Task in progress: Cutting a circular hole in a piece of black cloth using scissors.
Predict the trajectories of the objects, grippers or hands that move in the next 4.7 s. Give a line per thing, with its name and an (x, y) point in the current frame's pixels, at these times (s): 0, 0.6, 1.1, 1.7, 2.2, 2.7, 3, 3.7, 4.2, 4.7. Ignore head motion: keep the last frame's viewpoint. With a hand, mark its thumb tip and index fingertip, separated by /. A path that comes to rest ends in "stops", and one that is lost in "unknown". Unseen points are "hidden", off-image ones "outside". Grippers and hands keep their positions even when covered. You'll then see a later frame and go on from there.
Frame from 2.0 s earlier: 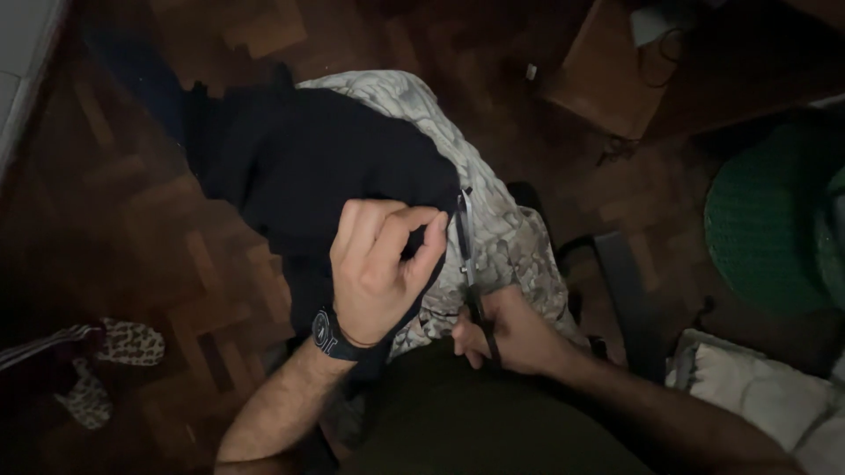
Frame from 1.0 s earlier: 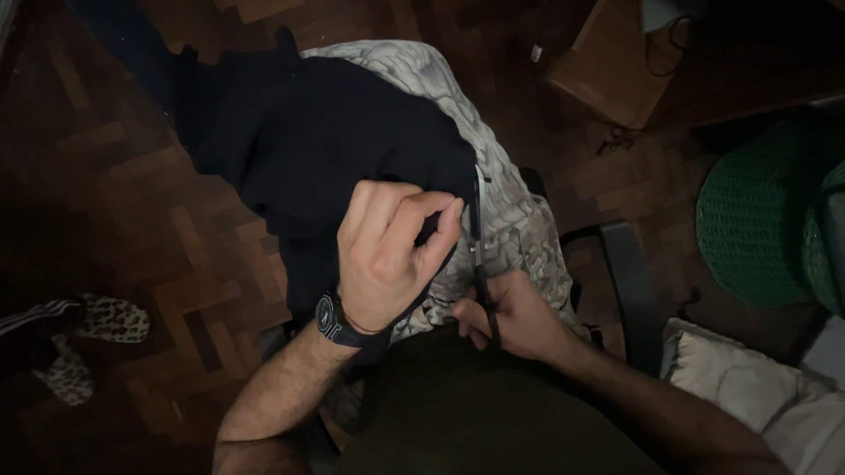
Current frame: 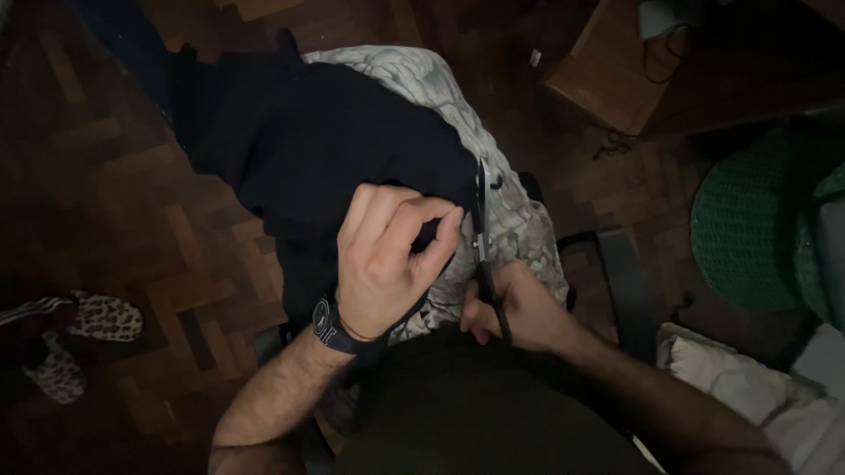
black cloth: (330, 156) (326, 158) (325, 158) (324, 158) (323, 159) (344, 230) (353, 236) (349, 245) (348, 253) (336, 242)
black-handled scissors: (482, 251) (479, 248) (512, 234) (508, 227) (511, 223) (599, 173) (543, 117) (531, 102) (535, 94) (517, 191)
left hand: (455, 211)/(445, 207) (452, 212)/(444, 209) (455, 215)/(443, 213) (457, 214)/(445, 211) (455, 213)/(443, 213) (429, 151)/(430, 96) (440, 142)/(442, 126) (412, 181)/(406, 149) (421, 172)/(380, 139) (410, 167)/(381, 126)
right hand: (466, 311)/(473, 325) (456, 300)/(470, 322) (506, 307)/(522, 290) (507, 294)/(560, 275) (506, 289)/(553, 279) (546, 229)/(547, 215) (467, 187)/(461, 157) (445, 181)/(443, 166) (447, 174)/(447, 159) (490, 273)/(553, 234)

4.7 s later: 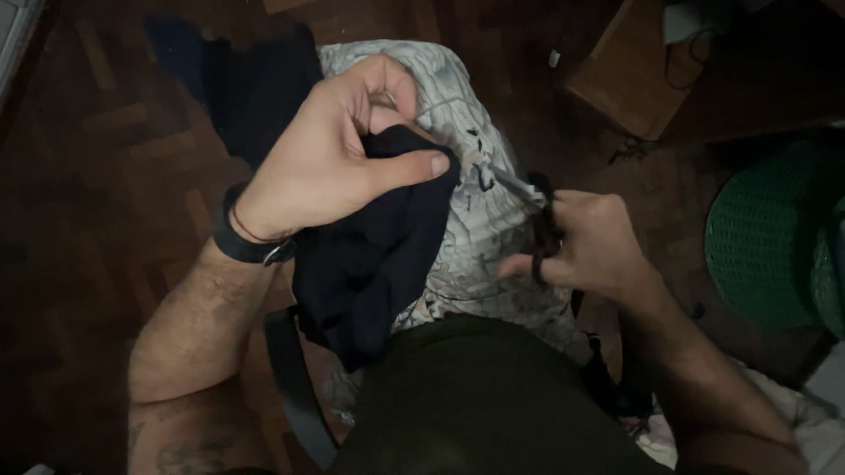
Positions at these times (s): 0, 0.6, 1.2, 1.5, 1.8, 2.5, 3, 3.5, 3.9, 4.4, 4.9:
black cloth: (363, 235) (395, 251) (400, 257) (400, 257) (401, 258) (396, 264) (393, 268) (392, 268) (392, 269) (391, 266) (379, 244)
black-handled scissors: (533, 199) (500, 210) (500, 209) (502, 216) (509, 218) (518, 216) (515, 213) (517, 213) (527, 213) (538, 144) (551, 139)
left hand: (439, 167)/(416, 125) (449, 175)/(411, 145) (456, 185)/(416, 151) (459, 194)/(415, 167) (460, 199)/(415, 169) (462, 205)/(421, 171) (466, 211)/(422, 173) (456, 214)/(421, 174) (461, 212)/(420, 173) (473, 203)/(434, 162) (440, 194)/(435, 170)
right hand: (503, 278)/(567, 243) (453, 288)/(521, 252) (458, 288)/(527, 257) (462, 288)/(525, 258) (476, 280)/(538, 261) (502, 300)/(572, 252) (499, 297)/(571, 251) (504, 289)/(574, 252) (513, 273)/(584, 249) (491, 240)/(486, 206) (485, 217)/(487, 216)

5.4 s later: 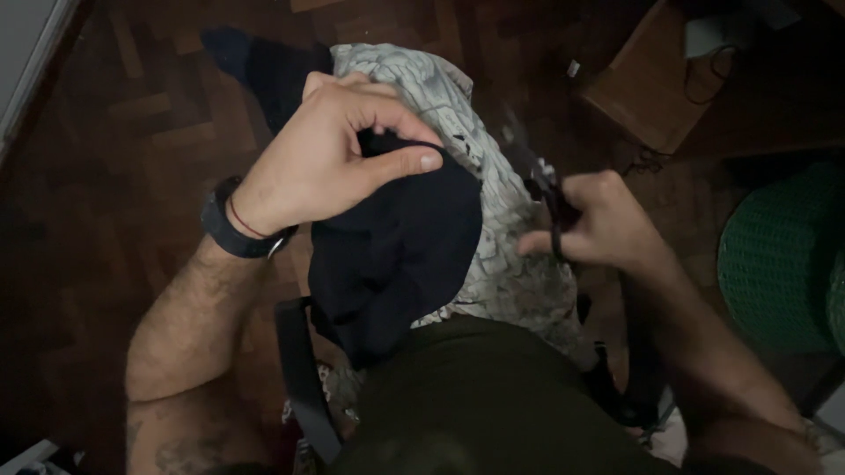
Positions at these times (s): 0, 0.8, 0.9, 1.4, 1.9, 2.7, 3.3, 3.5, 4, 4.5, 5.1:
black cloth: (380, 224) (394, 236) (394, 236) (397, 236) (395, 236) (391, 240) (388, 246) (386, 251) (380, 259) stops
black-handled scissors: (544, 178) (523, 203) (523, 203) (525, 203) (527, 201) (528, 201) (532, 199) (538, 197) (555, 189) stops
left hand: (434, 164)/(434, 154) (448, 171)/(447, 163) (448, 172)/(446, 163) (447, 171)/(447, 163) (447, 175)/(446, 166) (446, 181)/(445, 170) (449, 196)/(446, 179) (450, 199)/(448, 181) (451, 201)/(447, 181) (456, 204)/(452, 185) (456, 208)/(452, 184)
right hand: (520, 252)/(558, 226) (515, 268)/(582, 241) (517, 268)/(582, 240) (517, 268)/(581, 241) (519, 264)/(579, 242) (527, 252)/(590, 240) (530, 264)/(591, 237) (537, 261)/(604, 232) (561, 244)/(628, 224) (550, 252)/(630, 223) (558, 252)/(632, 221)

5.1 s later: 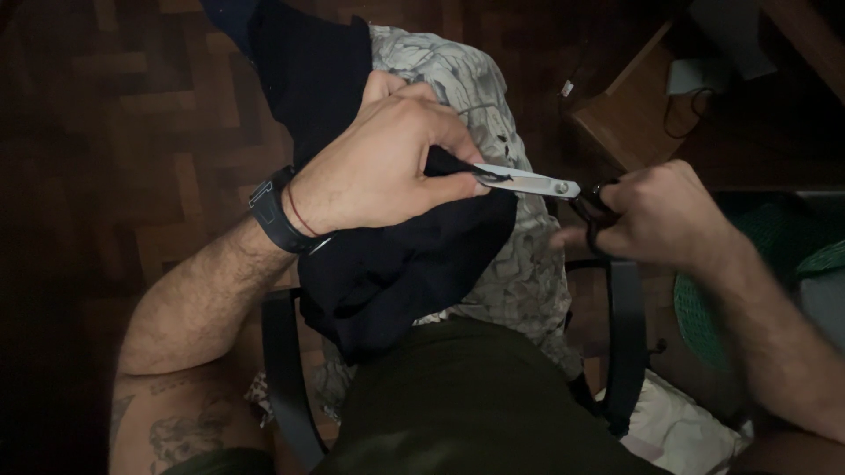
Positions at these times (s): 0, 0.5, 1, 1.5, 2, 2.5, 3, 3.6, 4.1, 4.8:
black cloth: (392, 245) (389, 245) (386, 237) (391, 214) (386, 215) (387, 224) (390, 226) (389, 227) (390, 229) (386, 234)
black-handled scissors: (564, 189) (566, 183) (627, 123) (572, 101) (555, 179) (536, 171) (528, 165) (536, 169) (545, 168) (545, 162)
left hand: (479, 196)/(476, 172) (481, 195)/(474, 168) (494, 183)/(486, 155) (448, 158)/(446, 141) (450, 144)/(444, 137) (453, 151)/(447, 146) (452, 156)/(449, 149) (452, 164)/(452, 153) (455, 170)/(451, 155) (459, 175)/(454, 162)
right hand: (562, 253)/(637, 230) (575, 234)/(642, 226) (554, 204)/(540, 170) (505, 172)/(505, 176) (556, 243)/(615, 220) (539, 234)/(604, 208) (530, 231)/(593, 203) (541, 228)/(601, 207) (554, 219)/(610, 205) (554, 224)/(619, 198)

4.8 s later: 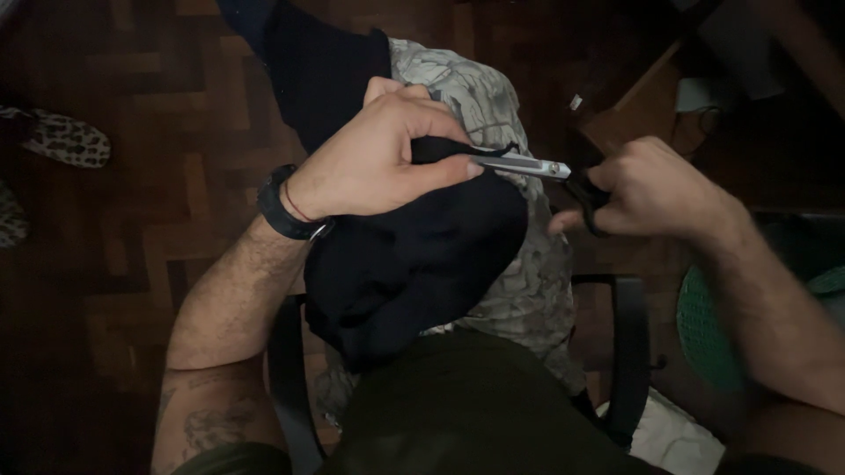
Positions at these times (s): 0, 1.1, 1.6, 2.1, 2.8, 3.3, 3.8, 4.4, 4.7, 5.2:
black cloth: (399, 234) (396, 237) (394, 236) (404, 223) (407, 209) (417, 226) (431, 291) (424, 249) (417, 254) (414, 243)
black-handled scissors: (556, 170) (552, 170) (585, 153) (574, 109) (577, 119) (574, 120) (635, 252) (560, 142) (562, 135) (570, 212)
left hand: (474, 178)/(468, 166) (474, 186)/(469, 164) (479, 180)/(473, 154) (487, 182)/(473, 150) (436, 105)/(440, 83) (376, 145)/(379, 111) (361, 269)/(363, 250) (458, 157)/(456, 104) (477, 177)/(484, 157) (479, 152)/(479, 146)
right hand: (563, 231)/(629, 208) (566, 225)/(618, 213) (581, 220)/(607, 206) (522, 182)/(523, 186) (527, 188)/(533, 206) (521, 188)/(532, 211) (579, 314)/(588, 311) (506, 202)/(505, 207) (511, 194)/(509, 197) (552, 274)/(622, 268)

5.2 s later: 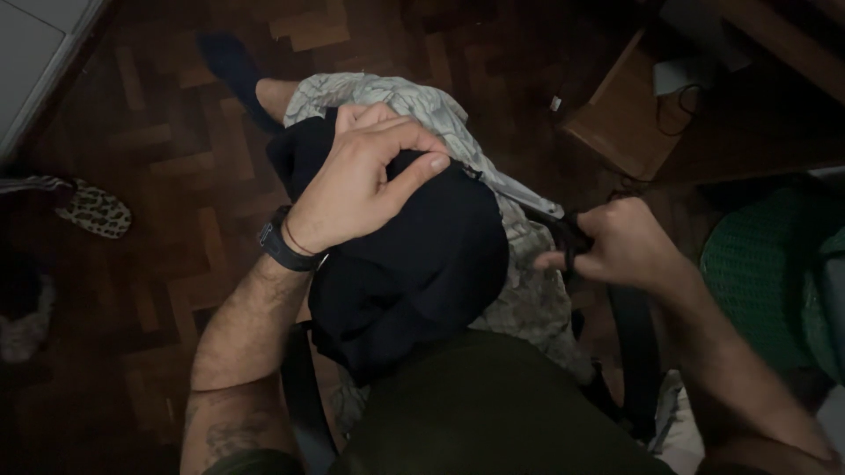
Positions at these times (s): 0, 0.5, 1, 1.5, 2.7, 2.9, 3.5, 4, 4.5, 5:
black-handled scissors: (551, 211) (540, 213) (532, 208) (533, 209) (539, 193) (539, 199) (532, 190) (532, 190) (525, 187) (528, 184)
left hand: (445, 170)/(445, 164) (447, 173)/(449, 168) (452, 177)/(452, 172) (453, 179)/(453, 174) (451, 197)/(456, 173) (451, 198)/(458, 166) (453, 202)/(460, 175) stops
right hand: (545, 271)/(609, 255) (540, 272)/(605, 253) (533, 268)/(597, 250) (536, 266)/(593, 255) (562, 235)/(600, 234) (544, 261)/(590, 241) (542, 250)/(590, 229) (555, 235)/(587, 226) (536, 250)/(588, 225) (549, 235)/(588, 222)

